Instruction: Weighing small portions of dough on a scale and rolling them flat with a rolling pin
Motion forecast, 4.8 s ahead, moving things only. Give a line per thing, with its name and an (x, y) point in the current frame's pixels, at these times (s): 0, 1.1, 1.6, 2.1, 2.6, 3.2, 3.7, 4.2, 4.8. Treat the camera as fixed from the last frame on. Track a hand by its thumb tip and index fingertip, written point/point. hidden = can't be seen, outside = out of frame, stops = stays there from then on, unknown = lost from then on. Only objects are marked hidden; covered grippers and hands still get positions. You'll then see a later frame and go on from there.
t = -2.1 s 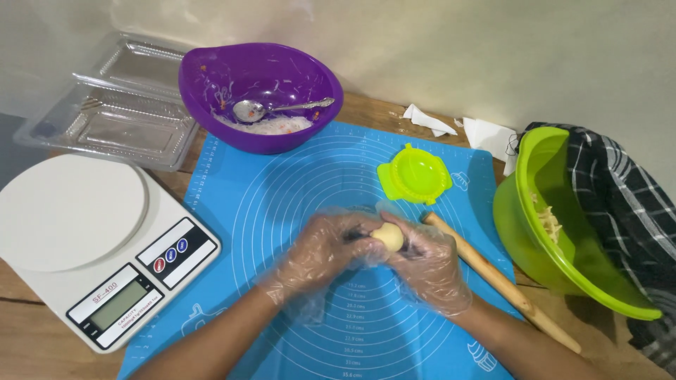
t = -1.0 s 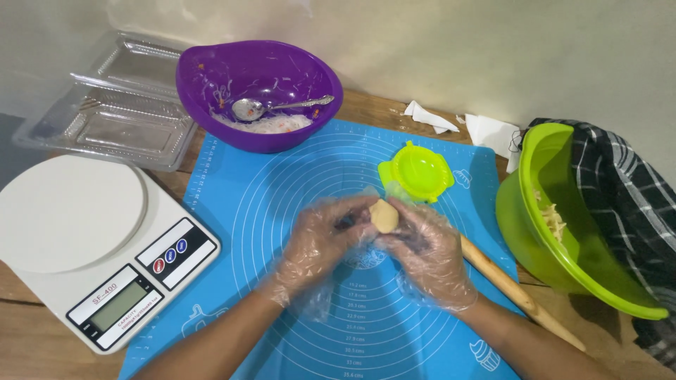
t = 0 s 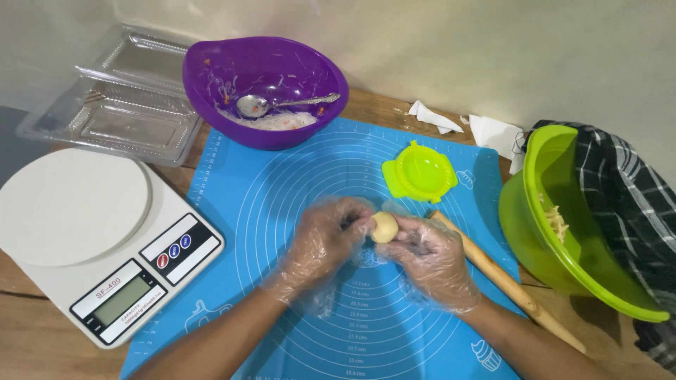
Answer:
small piece of pale yellow dough: (383, 227) (368, 241) (363, 248) (367, 255) (368, 254) (369, 252) (361, 256) stops
wooden rolling pin: (507, 283) (507, 283) (507, 283) (505, 284) (508, 288) (497, 286) (421, 261) (388, 247) (383, 281)
left hand: (372, 220)/(371, 214) (357, 236)/(370, 226) (356, 258)/(360, 251) (359, 240)/(377, 250) (364, 291)/(383, 243) (376, 293)/(383, 243) (405, 216)/(393, 164) (366, 207)/(353, 177) (365, 250)/(344, 204)
right hand: (367, 248)/(385, 209) (359, 257)/(366, 243) (379, 252)/(379, 229) (434, 274)/(440, 257) (489, 305)/(490, 277) (502, 307)/(512, 285) (436, 282)/(434, 260) (414, 237)/(407, 207) (406, 288)/(415, 244)

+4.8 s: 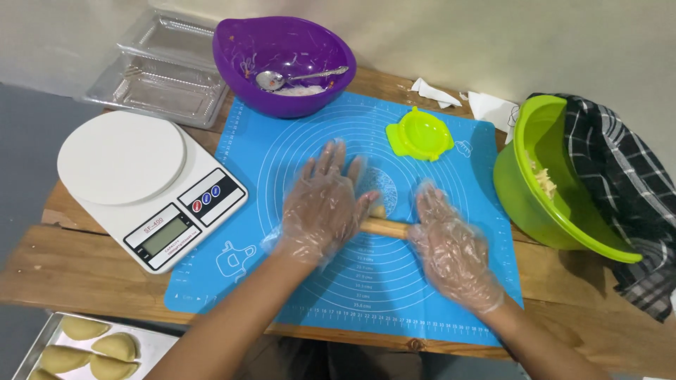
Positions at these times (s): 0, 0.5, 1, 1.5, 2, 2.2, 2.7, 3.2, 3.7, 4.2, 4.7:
wooden rolling pin: (391, 229) (391, 202) (393, 196) (394, 224) (395, 181) (394, 184) (393, 223) (396, 185) (394, 205) (393, 197) (392, 199)
left hand: (376, 194)/(357, 160) (379, 150)/(359, 123) (375, 146)/(352, 122) (371, 191)/(352, 158) (377, 126)/(359, 103) (375, 129)/(355, 104) (374, 208)/(354, 167) (383, 135)/(369, 109) (382, 182)/(368, 150) (382, 165)/(367, 132) (382, 175)/(366, 142)
right hand: (411, 230)/(419, 194) (420, 192)/(428, 152) (415, 187)/(415, 149) (413, 229)/(422, 190) (421, 156)/(439, 116) (418, 166)/(425, 124) (410, 229)/(423, 184) (421, 164)/(435, 125) (412, 204)/(417, 168) (413, 186)/(417, 144) (415, 195)/(421, 160)

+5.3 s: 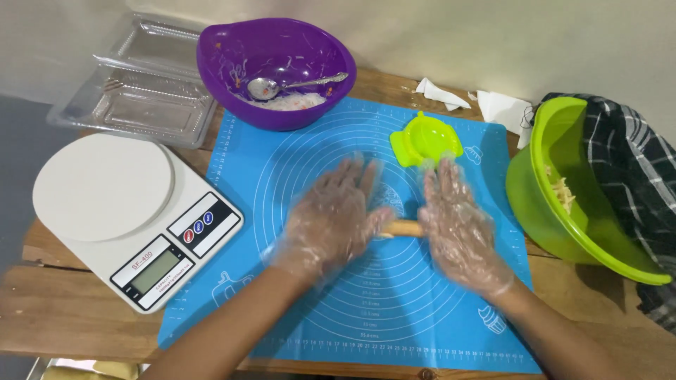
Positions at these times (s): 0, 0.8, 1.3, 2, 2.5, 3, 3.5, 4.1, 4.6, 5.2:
small piece of pale yellow dough: (386, 233) (408, 252) (404, 258) (373, 230) (373, 238) (373, 238) (373, 238) (373, 238) (373, 238) (385, 249)
wooden rolling pin: (400, 228) (419, 249) (416, 259) (411, 264) (394, 227) (393, 240) (396, 269) (391, 222) (392, 267) (392, 283)
left hand: (392, 216)/(371, 166) (395, 256)/(417, 227) (391, 245)/(379, 251) (360, 212)/(351, 222) (381, 196)/(363, 156) (377, 218)/(356, 172) (375, 259)/(353, 206) (376, 194)/(355, 156) (376, 277)/(361, 215) (387, 237)/(379, 238)
right hand: (424, 214)/(431, 173) (430, 254)/(433, 221) (435, 272)/(430, 236) (462, 289)/(451, 260) (427, 221)/(421, 186) (425, 245)/(417, 203) (423, 293)/(430, 240) (419, 213)/(425, 170) (426, 292)/(428, 245) (435, 318)/(419, 278)

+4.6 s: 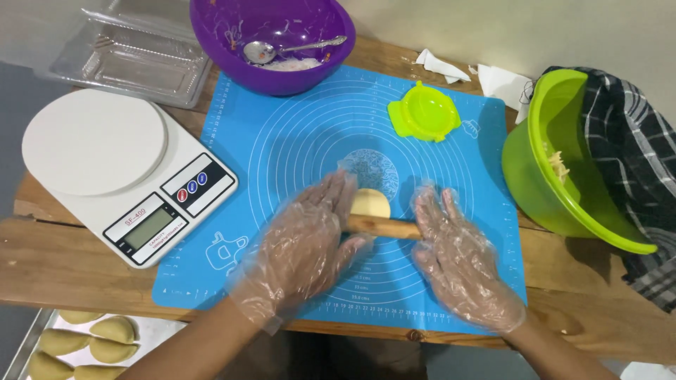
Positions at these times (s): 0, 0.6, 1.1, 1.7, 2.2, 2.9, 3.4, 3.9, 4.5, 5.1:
small piece of pale yellow dough: (370, 207) (380, 215) (380, 205) (377, 204) (377, 204) (377, 204) (377, 204) (398, 230) (382, 213) (358, 207)
wooden rolling pin: (386, 227) (386, 247) (393, 254) (393, 199) (391, 209) (398, 203) (398, 210) (408, 233) (388, 262) (390, 215)
left hand: (369, 236)/(356, 177) (382, 204)/(374, 206) (365, 189)/(363, 166) (391, 156)/(374, 120) (384, 173)/(367, 136) (392, 151)/(373, 118) (397, 181)/(382, 149) (400, 224)/(386, 219) (377, 201)/(374, 200) (392, 175)/(372, 133)
right hand: (418, 251)/(422, 204) (426, 280)/(412, 241) (428, 268)/(420, 246) (431, 186)/(431, 146) (429, 204)/(424, 162) (431, 188)/(433, 147) (428, 199)/(429, 155) (423, 236)/(434, 194) (424, 280)/(428, 238) (428, 204)/(423, 165)

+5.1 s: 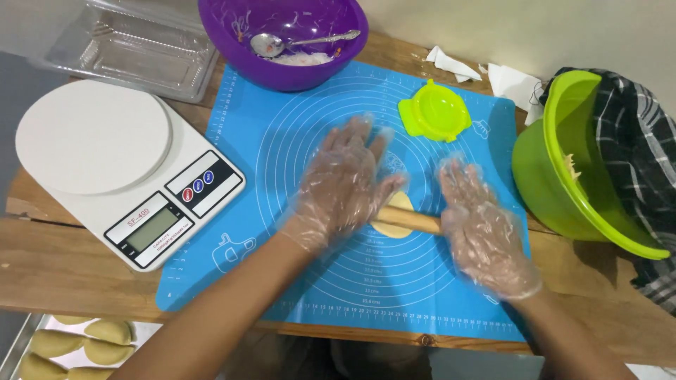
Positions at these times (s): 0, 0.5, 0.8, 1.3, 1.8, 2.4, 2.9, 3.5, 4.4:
small piece of pale yellow dough: (394, 215) (394, 215) (394, 215) (427, 250) (392, 213) (391, 211) (391, 211) (391, 211) (394, 218)
wooden rolling pin: (405, 218) (408, 196) (413, 226) (426, 245) (400, 264) (406, 195) (410, 212) (416, 247) (413, 253)
left hand: (408, 178)/(386, 134) (410, 141)/(388, 105) (418, 203)/(389, 156) (420, 234)/(405, 220) (381, 199)/(387, 157) (407, 146)/(385, 110) (409, 186)/(388, 139) (400, 244)/(382, 190) (390, 182)/(386, 172)
right hand: (445, 209)/(439, 168) (444, 171)/(449, 127) (446, 212)/(449, 169) (443, 253)/(454, 199) (442, 277)/(439, 250) (450, 177)/(458, 135) (444, 213)/(449, 166) (449, 268)/(445, 225) (467, 279)/(461, 252)

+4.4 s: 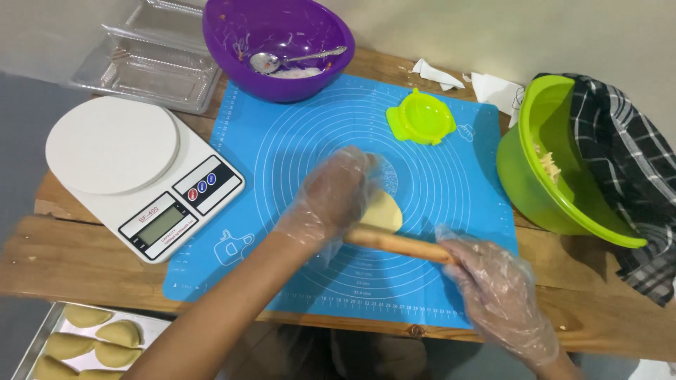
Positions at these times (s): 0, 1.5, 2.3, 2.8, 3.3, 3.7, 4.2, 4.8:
small piece of pale yellow dough: (380, 212) (381, 211) (390, 221) (388, 216) (388, 216) (388, 216) (388, 216) (391, 223)
wooden rolling pin: (398, 244) (401, 231) (395, 268) (400, 223) (401, 188) (401, 203) (404, 233) (402, 261)
left hand: (376, 179)/(372, 171) (387, 224)/(370, 175) (397, 193)/(390, 201) (396, 184)/(380, 154) (403, 146)/(386, 106) (398, 175)/(379, 133) (397, 236)/(380, 188) (388, 212)/(385, 188)
right hand: (448, 265)/(442, 241) (420, 251)/(423, 204) (439, 281)/(428, 259) (436, 236)/(427, 213) (426, 161)/(437, 121) (422, 195)/(435, 145) (420, 252)/(429, 199) (434, 289)/(431, 254)

